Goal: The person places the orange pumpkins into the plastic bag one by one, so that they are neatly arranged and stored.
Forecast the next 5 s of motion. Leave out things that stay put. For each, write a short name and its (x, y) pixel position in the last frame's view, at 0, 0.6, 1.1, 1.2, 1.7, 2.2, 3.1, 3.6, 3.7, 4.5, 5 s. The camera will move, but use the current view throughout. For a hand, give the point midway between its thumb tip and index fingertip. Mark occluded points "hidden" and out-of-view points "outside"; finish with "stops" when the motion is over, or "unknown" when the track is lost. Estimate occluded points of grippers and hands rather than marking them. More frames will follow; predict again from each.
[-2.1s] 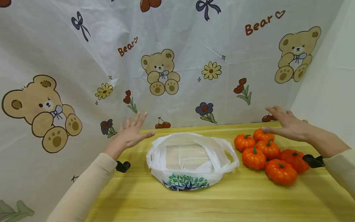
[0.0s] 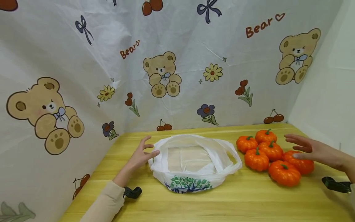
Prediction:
small orange pumpkin: (298, 162) (298, 162) (299, 162) (299, 162) (303, 153) (282, 143) (242, 137) (225, 136) (221, 135) (193, 140) (181, 145)
left hand: (156, 144) (158, 148) stops
right hand: (292, 144) (297, 155) (299, 159) (300, 158) (303, 149) (283, 139) (244, 136) (225, 134) (221, 133) (193, 138) (181, 145)

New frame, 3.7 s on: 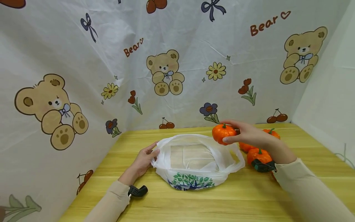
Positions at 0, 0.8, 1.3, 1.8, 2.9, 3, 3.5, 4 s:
small orange pumpkin: (224, 134) (196, 138) (184, 144) (178, 147) (175, 149) stops
right hand: (224, 132) (195, 136) (183, 143) (177, 147) (175, 148) (175, 147) (179, 147) (180, 147)

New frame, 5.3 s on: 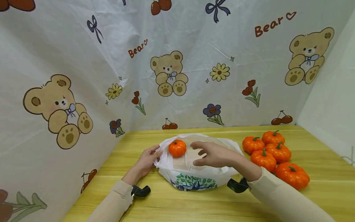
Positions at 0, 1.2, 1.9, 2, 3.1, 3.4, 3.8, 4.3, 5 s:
small orange pumpkin: (293, 175) (293, 175) (293, 175) (293, 175) (293, 175) (292, 176) (293, 177) (293, 175) (285, 168)
right hand: (193, 155) (238, 160) (266, 158) (269, 158) (289, 167) (290, 170) (291, 170) (290, 167) (282, 160)

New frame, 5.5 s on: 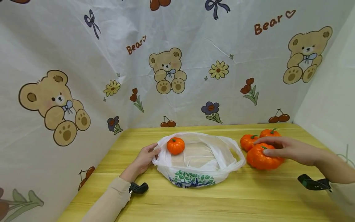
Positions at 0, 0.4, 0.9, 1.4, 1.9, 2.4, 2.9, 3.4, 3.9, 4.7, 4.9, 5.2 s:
small orange pumpkin: (266, 156) (246, 149) (222, 142) (204, 142) (196, 143) (193, 144) stops
right hand: (264, 148) (243, 142) (219, 137) (202, 138) (193, 140) (190, 140) (191, 140) (194, 140) (195, 140) (196, 140) (197, 142) (199, 142)

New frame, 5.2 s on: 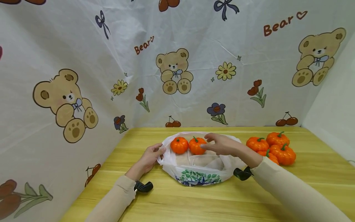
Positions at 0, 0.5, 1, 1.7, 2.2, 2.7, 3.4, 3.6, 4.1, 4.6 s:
small orange pumpkin: (269, 158) (269, 158) (269, 158) (269, 158) (269, 158) (266, 165) (265, 165) (267, 164) (268, 153) (256, 146)
right hand: (205, 143) (223, 142) (244, 143) (271, 147) (267, 156) (265, 162) (267, 165) (268, 163) (271, 151) (261, 143)

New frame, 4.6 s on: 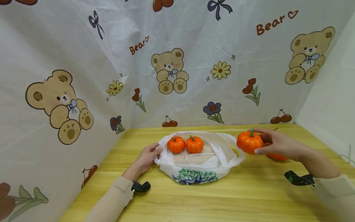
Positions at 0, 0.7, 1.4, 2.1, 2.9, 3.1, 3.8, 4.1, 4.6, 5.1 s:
small orange pumpkin: (250, 142) (226, 138) (212, 140) (211, 144) stops
right hand: (256, 141) (230, 138) (215, 140) (215, 144) (217, 146) (217, 146) (218, 143) (220, 140) (223, 140) (236, 139)

